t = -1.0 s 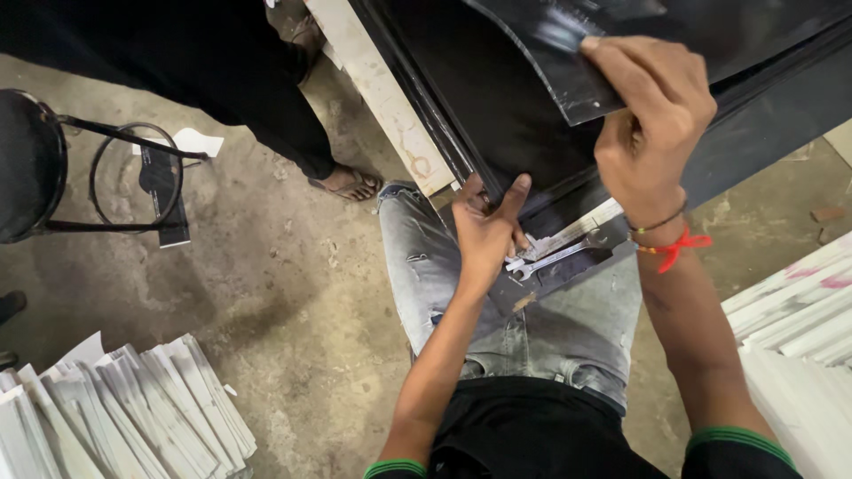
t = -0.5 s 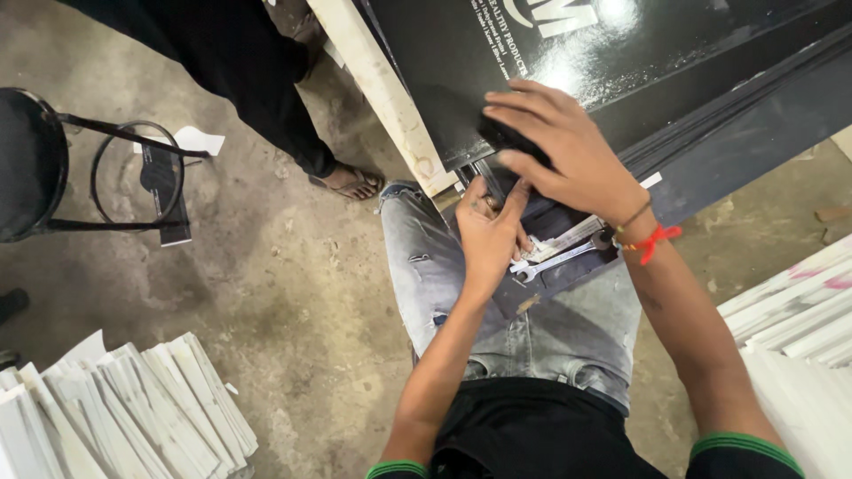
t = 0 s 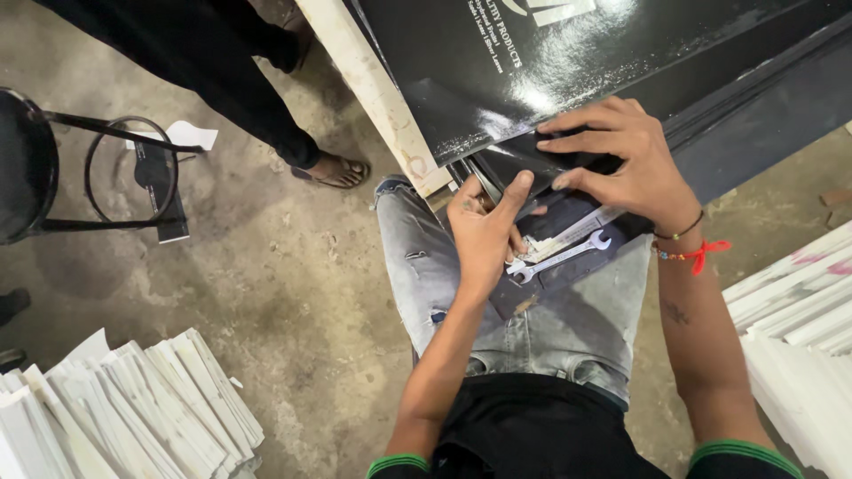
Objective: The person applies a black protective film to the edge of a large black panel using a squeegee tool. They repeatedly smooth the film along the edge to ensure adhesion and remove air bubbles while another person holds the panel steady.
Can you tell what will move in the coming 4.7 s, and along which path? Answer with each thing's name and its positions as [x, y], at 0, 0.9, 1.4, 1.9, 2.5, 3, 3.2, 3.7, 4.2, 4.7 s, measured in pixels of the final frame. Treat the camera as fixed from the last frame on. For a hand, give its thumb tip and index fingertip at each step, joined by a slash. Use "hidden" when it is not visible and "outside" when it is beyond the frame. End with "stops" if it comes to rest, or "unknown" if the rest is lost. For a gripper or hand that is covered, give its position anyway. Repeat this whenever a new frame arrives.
glossy black printed sheet: [559, 153] [605, 84] [587, 67] [629, 50] [553, 59] [553, 59] [553, 59] [553, 59] hidden hidden
glossy black printed sheet: hidden hidden hidden hidden [553, 156] [574, 127] [600, 105] [587, 76] [587, 59] [547, 66]
left hand: [521, 178]/[515, 188] [505, 183]/[516, 185] [503, 180]/[510, 186] [514, 184]/[516, 190] [510, 182]/[502, 200] [510, 171]/[501, 200] [493, 172]/[500, 197] [510, 176]/[505, 192] [510, 171]/[494, 200] [509, 173]/[499, 199]
right hand: [556, 188]/[546, 147] [557, 156]/[545, 141] [555, 158]/[541, 145] [633, 102]/[622, 81] [529, 176]/[528, 147] [542, 179]/[548, 149] [553, 152]/[564, 145] [553, 158]/[553, 139] [605, 100]/[592, 78] [498, 147]/[477, 124]

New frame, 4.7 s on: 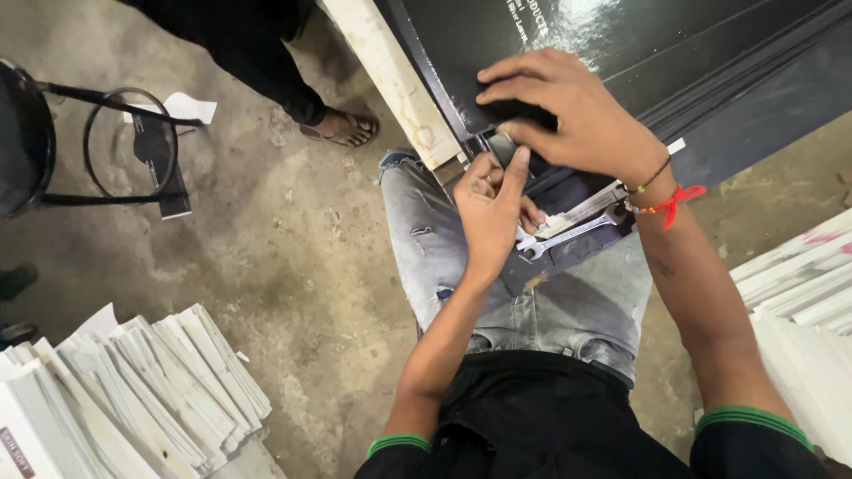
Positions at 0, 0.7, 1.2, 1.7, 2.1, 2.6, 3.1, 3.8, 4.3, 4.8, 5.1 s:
glossy black printed sheet: [526, 122] [583, 109] [590, 103] [613, 56] [621, 32] [597, 9] outside outside outside hidden hidden
glossy black printed sheet: hidden hidden hidden hidden hidden hidden [572, 135] [641, 40] outside outside outside
left hand: [523, 155]/[512, 182] [509, 154]/[515, 174] [514, 157]/[517, 177] [520, 153]/[514, 179] [523, 152]/[507, 187] [520, 157]/[515, 185] [520, 155]/[503, 192] [501, 155]/[513, 181] [514, 158]/[521, 173] [516, 161]/[515, 181] [518, 163]/[522, 174]
right hand: [513, 127]/[492, 101] [555, 152]/[564, 128] [563, 143]/[561, 128] [556, 130]/[548, 109] [633, 85]/[598, 37] [507, 121]/[480, 86] [547, 179]/[541, 123] [556, 150]/[554, 130] [570, 130]/[562, 108] [561, 79]/[519, 62] [508, 127]/[480, 100]

